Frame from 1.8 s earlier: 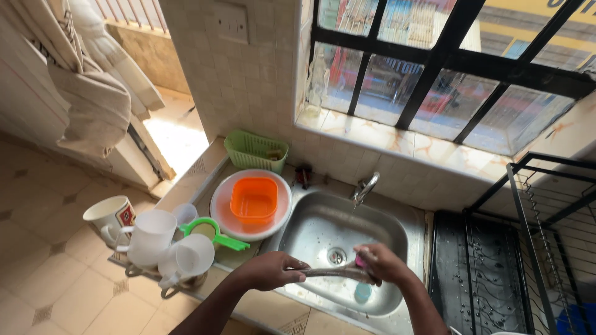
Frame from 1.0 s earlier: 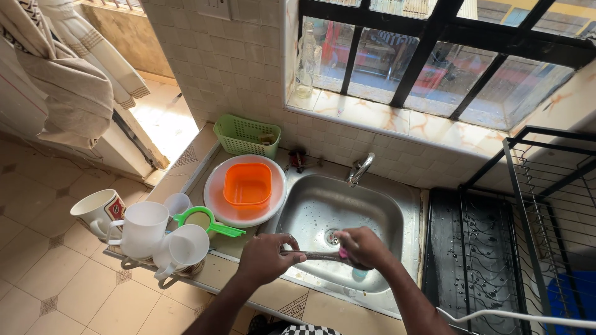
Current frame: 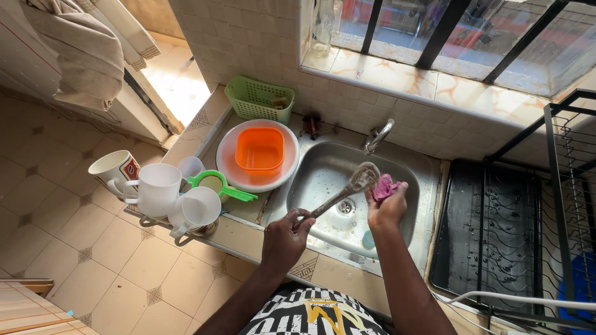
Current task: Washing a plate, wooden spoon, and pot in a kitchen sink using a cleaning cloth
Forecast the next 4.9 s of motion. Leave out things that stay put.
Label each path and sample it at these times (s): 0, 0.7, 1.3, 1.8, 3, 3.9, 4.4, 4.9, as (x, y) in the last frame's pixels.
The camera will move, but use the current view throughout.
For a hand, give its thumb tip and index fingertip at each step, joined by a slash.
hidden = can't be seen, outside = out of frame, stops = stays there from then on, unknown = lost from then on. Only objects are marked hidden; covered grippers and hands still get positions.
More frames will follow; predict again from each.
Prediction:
wooden spoon: (333, 200) (348, 196) (339, 189) (316, 183) (249, 161) (243, 173) (244, 170) (246, 169)
pink cleaning cloth: (386, 188) (344, 190) (324, 199) (298, 217) (324, 233) (324, 235) (325, 236) (328, 233)
left hand: (313, 220)/(308, 219) (318, 228)/(319, 227) (307, 231)/(310, 244) (292, 225)/(296, 242) (246, 203)/(255, 209) (251, 205)/(259, 209) (253, 201)/(263, 199) (274, 214)/(282, 213)
right hand: (406, 189)/(395, 185) (356, 178)/(342, 189) (332, 186)/(322, 201) (301, 206)/(295, 212) (329, 228)/(334, 227) (330, 226)/(332, 227) stops

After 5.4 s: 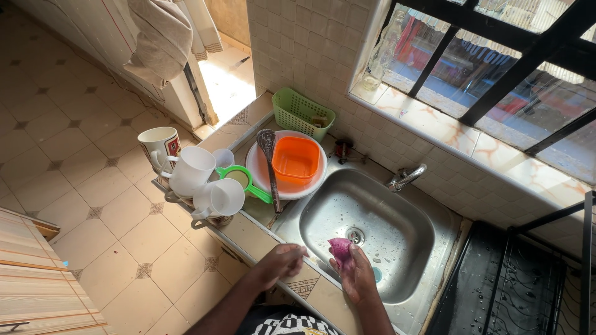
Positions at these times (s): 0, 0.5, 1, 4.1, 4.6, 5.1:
pink cleaning cloth: (340, 249) (330, 252) (327, 249) hidden hidden hidden
left hand: (300, 248)/(301, 256) (159, 269)/(171, 268) outside outside outside outside
right hand: (352, 246)/(343, 240) (334, 249)/(332, 245) (325, 245)/(321, 243) unknown

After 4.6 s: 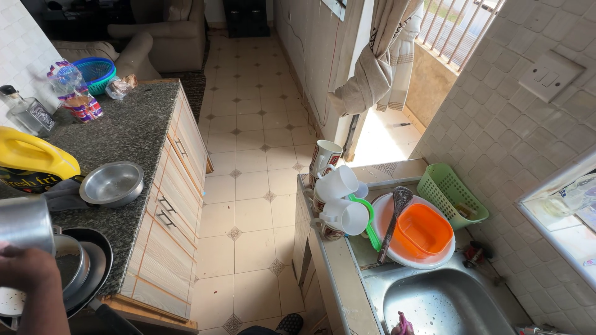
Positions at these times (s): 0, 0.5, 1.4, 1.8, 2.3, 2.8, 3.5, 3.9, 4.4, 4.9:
pink cleaning cloth: hidden hidden outside outside (509, 326) (501, 323) (490, 330) (470, 311) (448, 314) (429, 315)
metal pot: (22, 233) (195, 133) (440, 327) (450, 326) (449, 326) (447, 331) (443, 329) (449, 321) (451, 315) (439, 313)
left hand: (4, 247)/(5, 245) (139, 167)/(138, 169) (412, 290)/(414, 298) (432, 303)/(428, 312) (436, 310)/(430, 317) (435, 312)/(429, 320) (434, 311)/(431, 320) (449, 305)/(452, 313) (438, 304)/(441, 310) (419, 303)/(424, 305)

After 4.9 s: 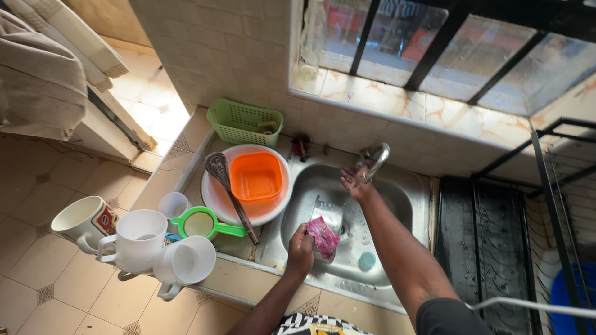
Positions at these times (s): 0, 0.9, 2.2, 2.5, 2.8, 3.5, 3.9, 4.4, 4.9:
pink cleaning cloth: (322, 237) (323, 236) (330, 219) (325, 210) (326, 210) (329, 211) (329, 211) (330, 213) (323, 211)
metal pot: (325, 228) (326, 229) (333, 233) (329, 228) (325, 232) (329, 240) (334, 243) (330, 242) (328, 240)
left hand: (311, 237)/(314, 233) (311, 235)/(305, 224) (322, 211)/(328, 224) (316, 207)/(326, 216) (309, 205)/(317, 219) (324, 208)/(329, 223) (328, 213)/(332, 227) (327, 210)/(335, 223) (322, 209)/(330, 221)
right hand: (360, 164)/(352, 167) (356, 182)/(346, 180) (323, 226)/(324, 215) (318, 220)/(320, 202) (316, 204)/(322, 208) (329, 207)/(329, 205) (333, 212)/(334, 217) (330, 219)/(333, 208) (325, 210)/(328, 216)

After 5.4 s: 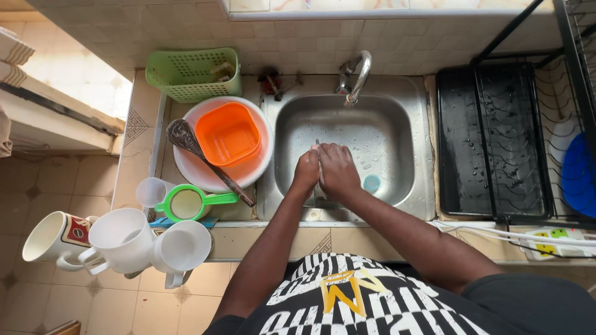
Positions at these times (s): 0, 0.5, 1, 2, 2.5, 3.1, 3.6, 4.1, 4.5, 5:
pink cleaning cloth: (317, 149) (324, 150) hidden hidden (323, 156) (323, 159) (323, 161) (335, 151) (327, 154) (316, 160)
metal pot: (327, 178) (335, 177) (328, 181) (329, 179) (329, 178) (341, 178) (327, 181) (335, 180) (329, 180) (327, 176)
left hand: (314, 146)/(329, 156) (322, 152)/(330, 158) (325, 145)/(339, 158) (309, 148)/(320, 156) (317, 151)/(324, 162) (326, 156)/(328, 168) (316, 150)/(319, 167) (320, 155)/(320, 168) (313, 156)/(316, 167) (308, 153)/(313, 158)
right hand: (319, 168)/(316, 148) (329, 148)/(331, 151) (325, 164)/(325, 163) (311, 147)/(319, 150) (323, 157)/(321, 151) (335, 155)/(337, 159) (322, 161)/(323, 154) (335, 147)/(337, 154) (332, 156)/(335, 160) (320, 166)/(319, 155)

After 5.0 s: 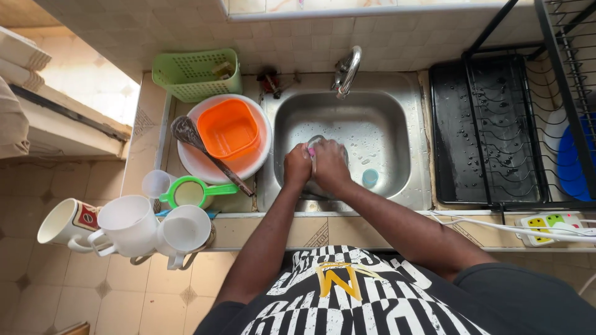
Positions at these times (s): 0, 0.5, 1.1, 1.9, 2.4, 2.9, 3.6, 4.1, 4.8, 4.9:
pink cleaning cloth: (312, 152) (322, 151) (332, 150) (345, 156) (341, 155) (334, 146) (318, 145) (339, 146) hidden hidden
metal pot: (323, 167) (328, 167) (326, 165) (333, 161) (329, 153) (328, 160) (333, 163) (341, 169) stops
left hand: (304, 145)/(309, 150) (307, 146)/(311, 155) (311, 147)/(314, 157) (324, 150)/(323, 157) (330, 154)/(324, 162) (339, 136)/(340, 139) (317, 143)/(331, 156) (326, 150)/(332, 163) (330, 146)/(341, 160) (329, 144)/(341, 157)
right hand: (316, 158)/(315, 148) (341, 146)/(340, 156) (338, 144)/(331, 140) (346, 146)/(337, 143) (345, 156)/(344, 146) (338, 152)/(339, 140) (322, 159)/(319, 144) (338, 143)/(337, 150) (330, 173)/(331, 152) (331, 174)/(331, 152)

